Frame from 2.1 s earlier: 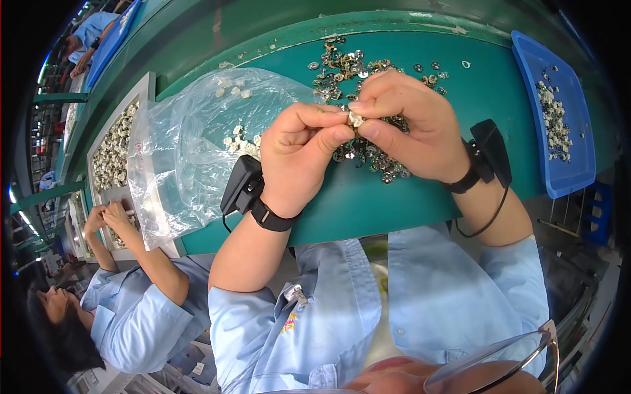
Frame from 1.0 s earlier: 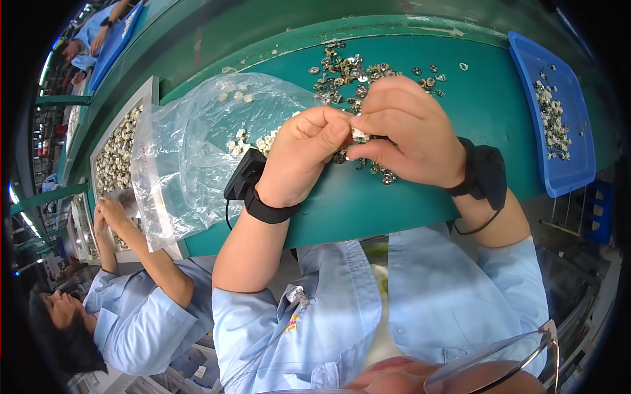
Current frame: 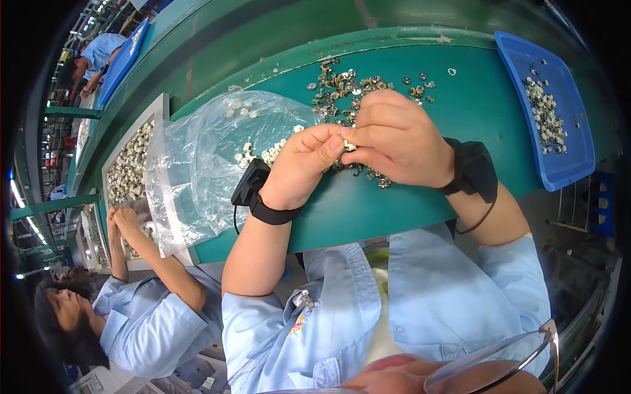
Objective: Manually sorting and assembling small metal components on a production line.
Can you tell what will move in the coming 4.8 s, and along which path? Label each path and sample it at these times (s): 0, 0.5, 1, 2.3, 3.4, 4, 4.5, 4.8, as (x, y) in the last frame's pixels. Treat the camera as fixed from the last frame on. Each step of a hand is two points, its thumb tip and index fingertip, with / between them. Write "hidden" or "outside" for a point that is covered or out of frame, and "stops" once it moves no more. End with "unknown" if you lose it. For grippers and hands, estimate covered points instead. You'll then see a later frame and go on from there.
white plastic and metal assembly: (349, 145) (449, 23) hidden hidden hidden hidden hidden hidden
small white plastic part: hidden hidden hidden (329, 123) (342, 127) hidden hidden hidden
round metal and green contact disc: hidden hidden hidden hidden (358, 108) (348, 124) (339, 122) (333, 123)
left hand: (338, 137)/(357, 136) (278, 113)/(269, 100) (269, 114)/(257, 96) (332, 129)/(330, 113) (352, 135)/(350, 113) (344, 135)/(349, 120) (342, 136)/(336, 111) (332, 131)/(338, 113)
right hand: (352, 163)/(347, 137) (450, 31)/(443, 28) (550, 88)/(535, 68) (363, 129)/(362, 120) (367, 110)/(360, 100) (365, 121)/(363, 113) (362, 127)/(355, 119) (355, 143)/(351, 136)

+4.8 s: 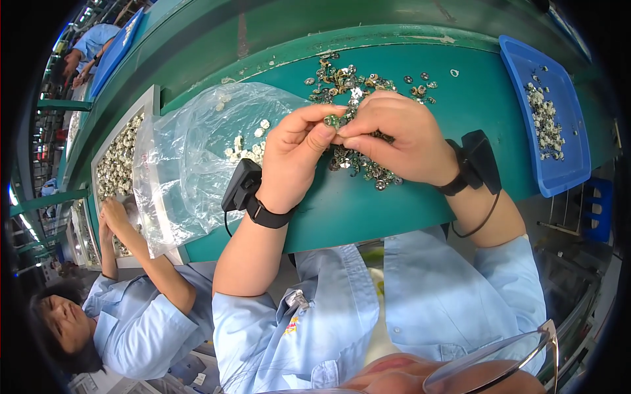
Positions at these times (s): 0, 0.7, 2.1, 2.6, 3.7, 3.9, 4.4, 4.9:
small white plastic part: hidden (349, 129) (351, 138) (351, 140) (356, 130) (354, 128) (354, 135) (354, 145)
round metal and green contact disc: (332, 121) (334, 123) (346, 143) (348, 144) (350, 134) (350, 132) (350, 137) hidden
left hand: (331, 129)/(338, 111) (335, 131)/(341, 110) (349, 154)/(347, 145) (343, 155)/(341, 145) (344, 145)/(344, 134) (343, 145)/(343, 136) (340, 145)/(339, 140) (347, 157)/(340, 155)
right hand: (355, 142)/(351, 136) (355, 142)/(346, 122) (353, 167)/(355, 130) (363, 149)/(357, 134) (359, 141)/(355, 124) (358, 140)/(353, 123) (357, 145)/(355, 130) (362, 159)/(347, 142)

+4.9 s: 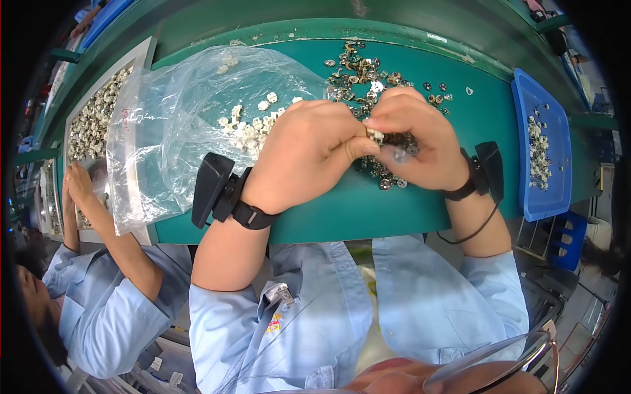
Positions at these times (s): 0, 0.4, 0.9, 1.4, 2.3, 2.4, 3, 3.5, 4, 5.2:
small white plastic part: (375, 135) (390, 114) (386, 129) (382, 125) (372, 142) (375, 131) hidden hidden hidden hidden
small white plastic part: hidden hidden hidden hidden hidden hidden hidden (311, 95) (337, 100) (349, 103)
left hand: (363, 146)/(355, 143) (379, 120)/(366, 124) (371, 127)/(368, 125) (370, 124)/(374, 121) (368, 133)/(381, 134) (364, 129)/(376, 127) (294, 101)/(288, 82) (310, 102)/(304, 88) (344, 110)/(343, 93) (365, 115)/(364, 97)
right hand: (380, 151)/(371, 131) (383, 132)/(379, 105) (381, 148)/(379, 119) (379, 145)/(379, 116) (374, 153)/(379, 137) (383, 138)/(389, 121) (545, 97)/(533, 86) (396, 95)/(392, 82) (375, 127)/(371, 114) (402, 110)/(398, 95)

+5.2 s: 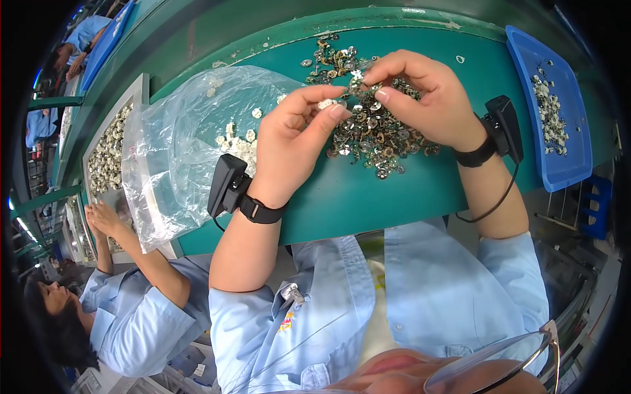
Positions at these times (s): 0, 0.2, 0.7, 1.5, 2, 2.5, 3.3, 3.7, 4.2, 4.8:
small white plastic part: (325, 103) (332, 109) (324, 110) (320, 111) hidden hidden hidden hidden (349, 104) (349, 105)
round metal and green contact disc: (373, 91) (348, 105) (340, 105) (345, 102) (336, 110) (333, 108) (329, 111) (342, 127) (333, 103) (341, 110)
left hand: (343, 111)/(340, 93) (348, 117)/(345, 98) (345, 120)/(338, 100) (342, 124)/(335, 98) (341, 120)/(356, 99) (331, 111)/(342, 94) (316, 117)/(334, 98) (326, 133)/(349, 113) (332, 113)/(330, 87) (334, 122)/(329, 100)
right hand: (380, 98)/(372, 84) (373, 109)/(366, 98) (370, 110)/(370, 98) (368, 108)/(360, 98) (366, 116)/(360, 110) (359, 130)/(357, 115) (350, 128)/(348, 104) (350, 137)/(348, 111) (362, 113)/(354, 93) (359, 120)/(342, 94)

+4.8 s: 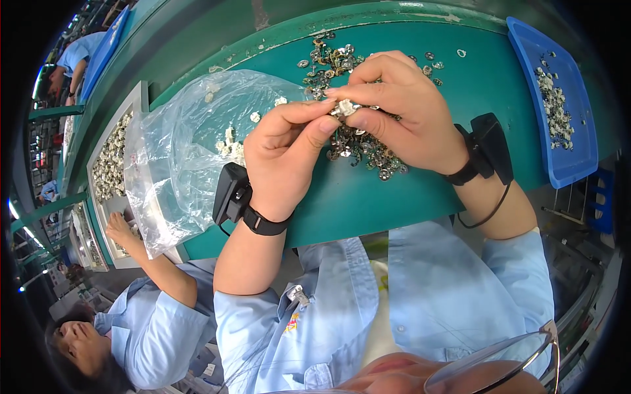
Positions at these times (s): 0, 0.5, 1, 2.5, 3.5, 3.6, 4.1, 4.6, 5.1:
small white plastic part: (346, 107) (343, 106) (352, 115) (348, 127) (349, 122) (347, 124) (352, 123) stops
round metal and green contact disc: (337, 112) (338, 111) (347, 117) (344, 129) (345, 124) stops
left hand: (331, 125)/(325, 103) (333, 122)/(328, 103) (341, 128)/(339, 111) (341, 141)/(331, 132) (344, 137)/(334, 127) stops
right hand: (357, 121)/(338, 96) (351, 122)/(331, 90) (359, 127)/(362, 110) (362, 131)/(352, 122) (365, 129)/(352, 121) (364, 130)/(351, 123) (363, 137)/(352, 119) (362, 132)/(350, 112) (361, 129)/(350, 111)

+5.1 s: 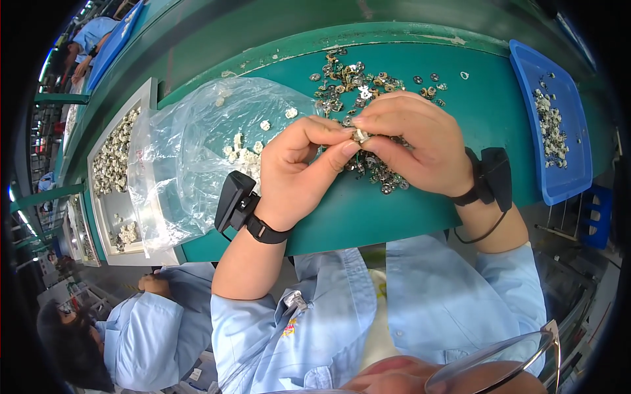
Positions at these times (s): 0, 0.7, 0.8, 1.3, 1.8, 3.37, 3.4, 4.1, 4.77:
left hand: (352, 150)/(348, 138) (347, 146)/(343, 138) (347, 142)/(343, 135) (340, 134)/(347, 129) (341, 137)/(348, 97) (280, 120)/(276, 111) (282, 118)/(279, 109) (327, 119)/(329, 100) (332, 117)/(340, 108)
right hand: (370, 144)/(362, 126) (365, 143)/(349, 128) (365, 140)/(351, 124) (357, 149)/(355, 126) (355, 157)/(355, 134) (518, 44)/(500, 34) (501, 39)/(482, 31) (370, 114)/(372, 105) (379, 101)/(374, 107)

